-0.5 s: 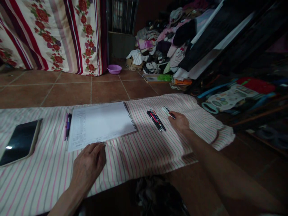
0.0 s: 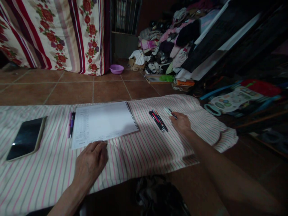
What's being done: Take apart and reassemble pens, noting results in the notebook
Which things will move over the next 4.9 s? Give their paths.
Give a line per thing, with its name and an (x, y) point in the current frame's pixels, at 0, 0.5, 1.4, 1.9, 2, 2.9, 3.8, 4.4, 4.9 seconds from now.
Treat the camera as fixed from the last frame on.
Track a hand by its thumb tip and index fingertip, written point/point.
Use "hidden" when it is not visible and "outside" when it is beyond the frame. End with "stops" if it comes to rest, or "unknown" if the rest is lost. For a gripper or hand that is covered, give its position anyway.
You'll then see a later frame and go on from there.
pink pen: (69, 125) (69, 125) (69, 125) (69, 124) (69, 124) (72, 126) (85, 136) (83, 136) (79, 140)
left hand: (105, 148)/(106, 144) (100, 149)/(104, 145) (65, 135)/(67, 130) (67, 136)/(67, 134) (66, 136)/(67, 134) (60, 137)/(61, 137) (75, 141)/(77, 138) (72, 139)/(74, 134) (69, 136)/(72, 132)
right hand: (172, 117)/(172, 113) (154, 111)/(152, 108) (99, 143)/(94, 141) (92, 144)/(87, 142) (90, 145)/(86, 143) (88, 149)/(84, 148) (100, 130)/(100, 132) (99, 135)/(100, 134) (90, 147)/(91, 148)

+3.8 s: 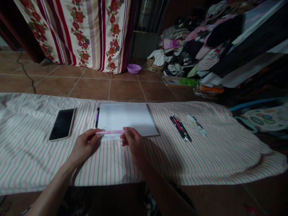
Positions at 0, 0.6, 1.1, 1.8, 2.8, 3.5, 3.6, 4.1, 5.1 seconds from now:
pink pen: (110, 132) (109, 132) (105, 134) (107, 142) (113, 138) (112, 131) (111, 132) (110, 133) (108, 136)
left hand: (102, 135)/(102, 132) (102, 133)/(102, 129) (100, 130)/(100, 126) (107, 134)/(109, 133) (112, 136)/(111, 135) (113, 131)/(113, 128) (116, 132)/(116, 129) (118, 134)/(118, 131) (116, 136)/(115, 133)
right hand: (125, 129)/(124, 130) (123, 133)/(123, 132) (114, 143)/(115, 144) (109, 154)/(108, 157) (126, 130)/(125, 132) (127, 131)/(126, 130) (127, 131)/(126, 130) (127, 132)/(125, 133) (127, 132)/(125, 136)

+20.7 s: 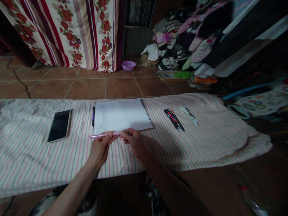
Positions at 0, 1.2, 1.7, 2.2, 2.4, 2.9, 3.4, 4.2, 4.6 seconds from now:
left hand: (112, 133)/(112, 133) (114, 135)/(114, 132) (107, 130)/(114, 129) (116, 136)/(116, 132) stops

